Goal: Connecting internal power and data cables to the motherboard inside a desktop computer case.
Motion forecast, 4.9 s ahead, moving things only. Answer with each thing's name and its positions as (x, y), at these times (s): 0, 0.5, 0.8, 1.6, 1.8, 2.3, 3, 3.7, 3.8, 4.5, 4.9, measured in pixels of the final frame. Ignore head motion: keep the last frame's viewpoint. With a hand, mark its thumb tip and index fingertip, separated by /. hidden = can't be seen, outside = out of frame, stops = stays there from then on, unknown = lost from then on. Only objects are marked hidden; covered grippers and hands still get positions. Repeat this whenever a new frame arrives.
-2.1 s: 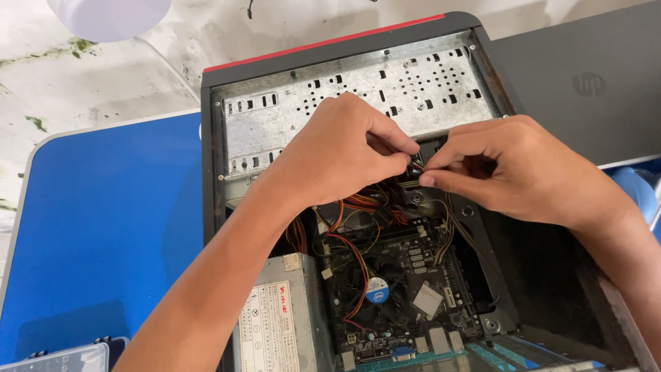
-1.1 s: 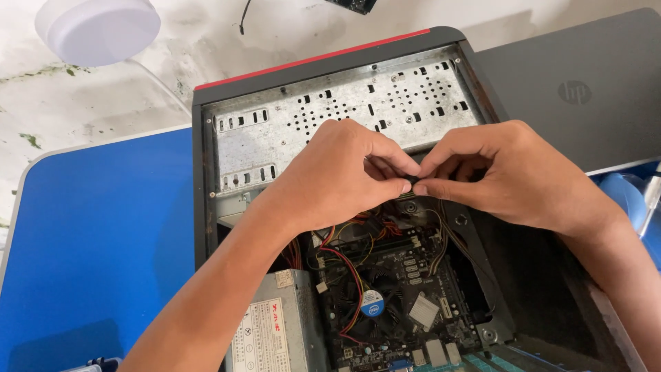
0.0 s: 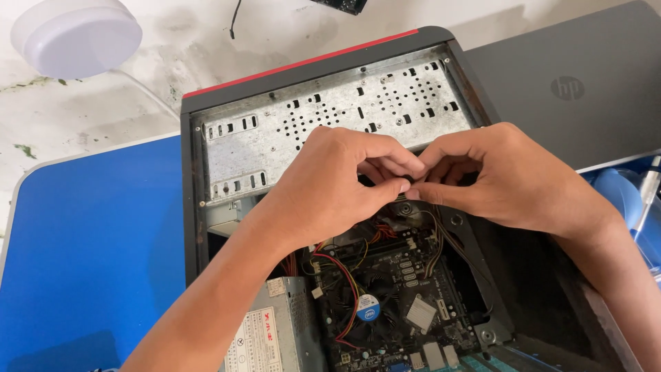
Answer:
bundle of power cables with black connector: (407, 184) (406, 184) (404, 186) (399, 215) (402, 217) (399, 216) (400, 220) (400, 213) stops
left hand: (404, 185)/(424, 175) (403, 183)/(419, 178) (399, 190)/(413, 185) (384, 229)/(391, 229) (401, 226)/(389, 234) (384, 236)/(389, 237) (383, 226)/(382, 234) (382, 211)/(396, 219) (391, 222)/(397, 223) (387, 221)/(392, 226) (398, 225)/(393, 234)
right hand: (409, 194)/(404, 194) (416, 184)/(417, 200) (413, 192)/(409, 198) (412, 219)/(417, 230) (413, 219)/(418, 229) (415, 215)/(418, 227) (414, 226)/(416, 236) (412, 213)/(405, 214) (414, 213)/(409, 218) stops

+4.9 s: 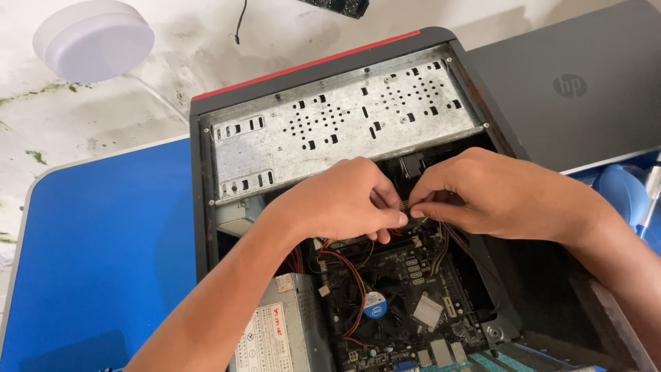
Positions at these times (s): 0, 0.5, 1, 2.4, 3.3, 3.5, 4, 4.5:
left hand: (404, 221)/(399, 230) (400, 214)/(401, 224) (396, 216)/(390, 228) (378, 211)/(351, 227) (375, 209)/(355, 229) (377, 213)/(358, 229) (385, 227)/(359, 241) (381, 234)/(355, 238)
right hand: (417, 213)/(413, 217) (416, 213)/(414, 215) (411, 214)/(411, 219) (431, 215)/(438, 226) (437, 213)/(446, 227) (435, 209)/(447, 224) (438, 210)/(452, 224) (442, 225)/(450, 229)

